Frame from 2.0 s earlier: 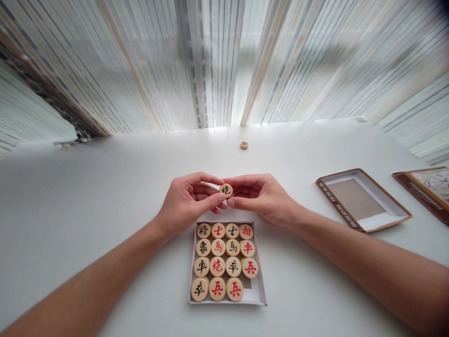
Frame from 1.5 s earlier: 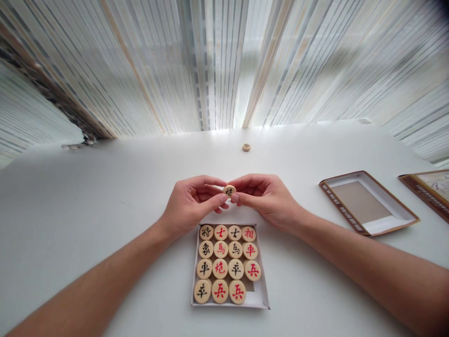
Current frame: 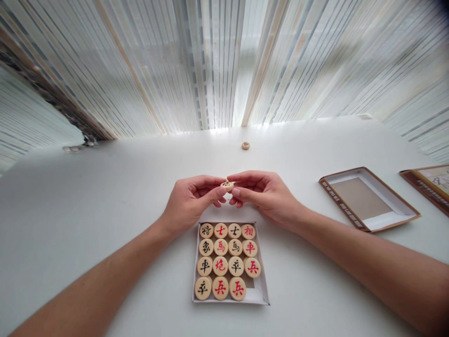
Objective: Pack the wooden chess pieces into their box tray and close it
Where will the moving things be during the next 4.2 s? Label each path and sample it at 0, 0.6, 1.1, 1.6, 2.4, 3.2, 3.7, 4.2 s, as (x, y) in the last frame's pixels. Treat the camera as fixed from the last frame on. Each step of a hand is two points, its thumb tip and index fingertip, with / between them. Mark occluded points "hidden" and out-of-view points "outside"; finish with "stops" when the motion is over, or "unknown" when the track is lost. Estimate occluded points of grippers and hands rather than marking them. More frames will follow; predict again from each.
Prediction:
round wooden chess piece with black 炮 character: (227, 185) (228, 188) (230, 192) (230, 192) (231, 194) (230, 187) (228, 188) (230, 192)
left hand: (231, 193)/(229, 183) (231, 197)/(230, 181) (233, 203)/(234, 187) (232, 201)/(234, 185) (233, 204)/(236, 187) (230, 196)/(229, 181) (230, 198)/(228, 184) (232, 201)/(231, 189)
right hand: (232, 190)/(227, 181) (230, 191)/(229, 194) (230, 190)/(237, 200) (228, 201)/(230, 196) (228, 198)/(230, 199) (230, 194)/(225, 182) (230, 200)/(224, 184) (227, 202)/(226, 194)

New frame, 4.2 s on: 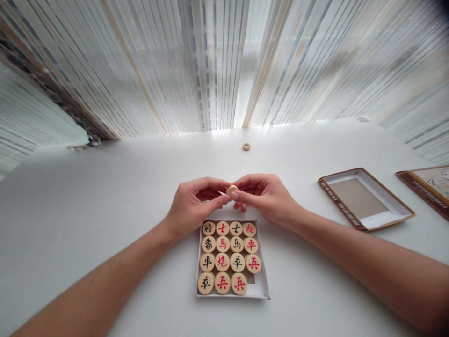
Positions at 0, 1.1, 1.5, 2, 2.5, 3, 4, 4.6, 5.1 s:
round wooden chess piece with black 炮 character: (232, 191) (231, 191) (232, 195) (243, 212) (261, 286) (261, 287) (256, 285) stops
left hand: (234, 200)/(233, 188) (227, 194)/(226, 184) (233, 197)/(228, 186) (227, 190)/(229, 186) (229, 197)/(231, 194) (231, 198)/(231, 200) stops
right hand: (230, 201)/(229, 193) (229, 203)/(228, 186) (230, 204)/(228, 193) (243, 222)/(244, 215) (267, 297)/(261, 288) (268, 293)/(260, 284) (261, 314)/(255, 295) (271, 323)/(261, 314) (274, 323)/(258, 302)

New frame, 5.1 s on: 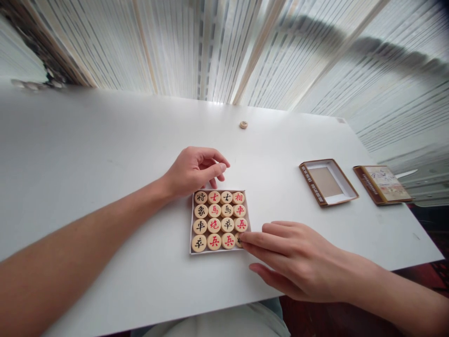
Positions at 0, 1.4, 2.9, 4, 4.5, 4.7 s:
round wooden chess piece with black 炮 character: (243, 124) (243, 124) (242, 126) (231, 157) stops
left hand: (225, 168)/(228, 170) (225, 170)/(228, 172) (218, 154)/(220, 159) (232, 162)/(231, 163) (233, 168)/(232, 162) (232, 167)/(233, 162)
right hand: (254, 265)/(242, 252) (252, 265)/(243, 251) (237, 126)/(241, 130) (229, 167)/(226, 157) (231, 164)/(227, 159) (230, 163)/(229, 159)

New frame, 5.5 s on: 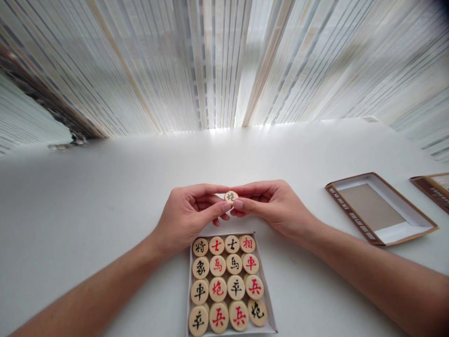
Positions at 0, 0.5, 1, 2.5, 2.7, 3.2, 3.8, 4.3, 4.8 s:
round wooden chess piece with black 炮 character: (231, 198) (238, 206) (233, 204) (235, 205) (234, 203) (234, 203) (232, 200) stops
left hand: (234, 206)/(235, 192) (238, 216)/(241, 204) (238, 216)/(235, 199) (238, 214)/(239, 200) (237, 212)/(238, 198) (236, 210)/(235, 200) (235, 209)/(231, 200) (233, 207)/(232, 193) (233, 206)/(233, 190)
right hand: (233, 207)/(225, 189) (228, 220)/(235, 208) (235, 206)/(227, 202) (234, 218)/(229, 211) (236, 218)/(227, 204) (232, 218)/(227, 206) (230, 215)/(226, 199) (234, 203)/(224, 190) (236, 203)/(227, 189)

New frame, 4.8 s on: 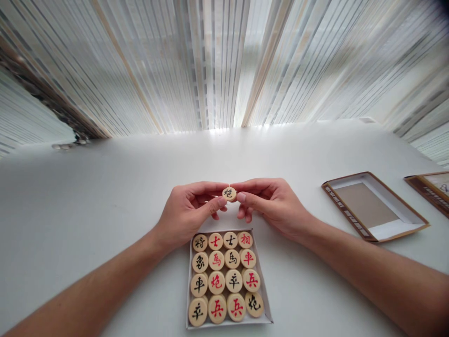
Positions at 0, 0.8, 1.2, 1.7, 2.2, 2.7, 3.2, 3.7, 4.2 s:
round wooden chess piece with black 炮 character: (229, 194) (230, 194) (231, 194) (231, 197) (230, 199) (230, 197) (231, 201) (233, 205) (234, 209)
left hand: (232, 203)/(232, 188) (232, 204)/(229, 189) (233, 207)/(230, 190) (232, 207)/(231, 191) (233, 211)/(233, 193) (232, 205)/(233, 191) (234, 210)/(234, 195) (236, 214)/(237, 199) (237, 218)/(237, 203)
right hand: (234, 200)/(226, 187) (232, 204)/(227, 188) (233, 201)/(226, 190) (232, 198)/(227, 203) (232, 197)/(227, 211) (229, 216)/(223, 204) (228, 214)/(229, 210) (233, 208)/(233, 213) (231, 223)/(234, 214)

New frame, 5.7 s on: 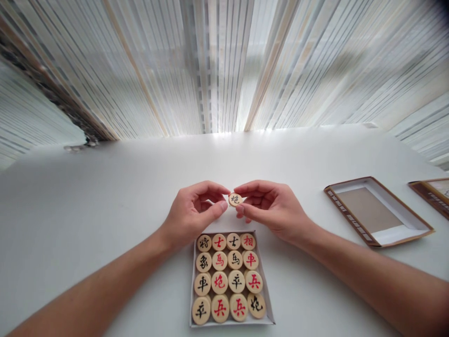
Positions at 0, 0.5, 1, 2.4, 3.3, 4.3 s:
round wooden chess piece with black 炮 character: (235, 199) (236, 207) (242, 211) (258, 308) (257, 311) (263, 272)
white box tray of chess pieces: (230, 278) (230, 278) (230, 278) (230, 278) (230, 278) (235, 248)
left hand: (232, 204)/(231, 197) (238, 212)/(231, 196) (230, 198)/(230, 195) (230, 200)/(231, 201) outside/(192, 221) (210, 285)/(201, 210)
right hand: (233, 218)/(234, 196) (234, 216)/(231, 205) (239, 222)/(238, 210) (278, 328)/(263, 322) (266, 324)/(243, 235) (273, 291)/(257, 212)

